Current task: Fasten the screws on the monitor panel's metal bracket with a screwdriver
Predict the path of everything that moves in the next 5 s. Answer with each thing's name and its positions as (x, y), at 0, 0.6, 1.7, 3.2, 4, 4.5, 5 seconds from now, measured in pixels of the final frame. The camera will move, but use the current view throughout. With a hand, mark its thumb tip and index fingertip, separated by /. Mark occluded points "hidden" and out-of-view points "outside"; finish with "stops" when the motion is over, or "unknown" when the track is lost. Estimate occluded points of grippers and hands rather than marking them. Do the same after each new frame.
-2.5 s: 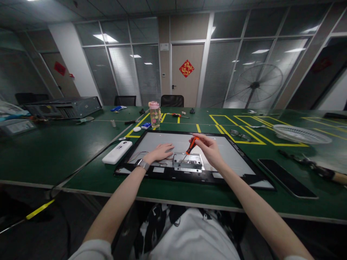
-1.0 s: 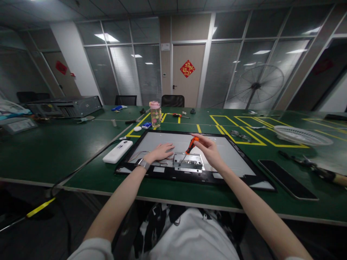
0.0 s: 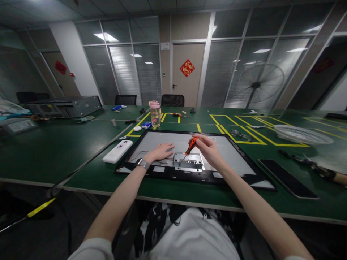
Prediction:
orange and black screwdriver: (189, 149) (190, 150) (189, 149) (200, 146) (200, 146) (213, 140) (214, 138)
left hand: (174, 152)/(175, 147) (174, 152)/(175, 147) (173, 153)/(175, 146) (174, 152)/(175, 147) (174, 153)/(175, 147) (191, 161)/(192, 162) (196, 167)/(196, 168)
right hand: (196, 141)/(192, 137) (198, 139)/(192, 135) (198, 140)/(192, 135) (199, 138)/(199, 132) (198, 139)/(199, 132) (217, 129)/(220, 125) (220, 128)/(224, 124)

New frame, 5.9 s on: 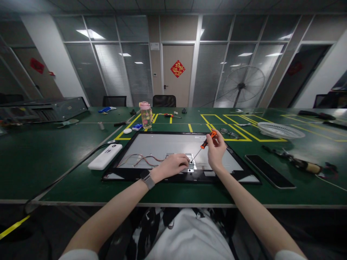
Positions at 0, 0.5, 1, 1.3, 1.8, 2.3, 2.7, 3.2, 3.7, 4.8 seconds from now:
orange and black screwdriver: (204, 144) (200, 147) (198, 147) (194, 149) (190, 150) stops
left hand: (188, 166)/(189, 169) (166, 152)/(170, 153) (165, 153)/(170, 153) (165, 153)/(170, 153) (164, 150)/(170, 152) (166, 151)/(171, 146) (167, 152)/(171, 150) stops
right hand: (209, 135)/(211, 130) (201, 139)/(203, 133) (200, 140)/(202, 134) (192, 145)/(195, 137) (191, 146)/(185, 142) (189, 143)/(190, 139) (192, 138)/(188, 133) (196, 135)/(190, 135) (196, 137)/(192, 136) (192, 142)/(190, 135)

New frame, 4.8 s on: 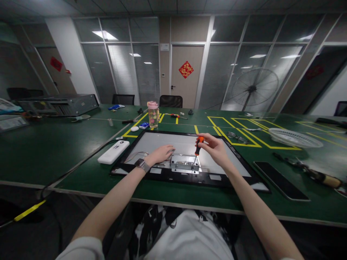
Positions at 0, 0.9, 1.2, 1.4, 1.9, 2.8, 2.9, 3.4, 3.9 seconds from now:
right hand: (199, 144)/(197, 136) (202, 142)/(198, 132) (201, 143)/(198, 137) (201, 142)/(197, 133) (201, 142)/(198, 132) (203, 142)/(197, 136) (203, 142)/(198, 134) (205, 140)/(200, 136) (205, 139)/(201, 138)

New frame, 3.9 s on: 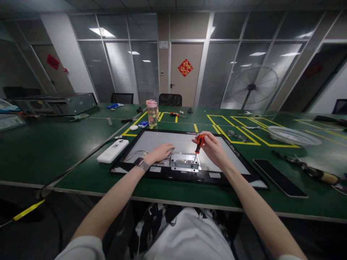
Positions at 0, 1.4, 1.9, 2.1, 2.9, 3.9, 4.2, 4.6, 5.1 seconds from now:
right hand: (205, 138)/(200, 136) (200, 140)/(197, 132) (203, 139)/(200, 132) (197, 143)/(198, 137) (202, 143)/(199, 133) (194, 146)/(197, 135) stops

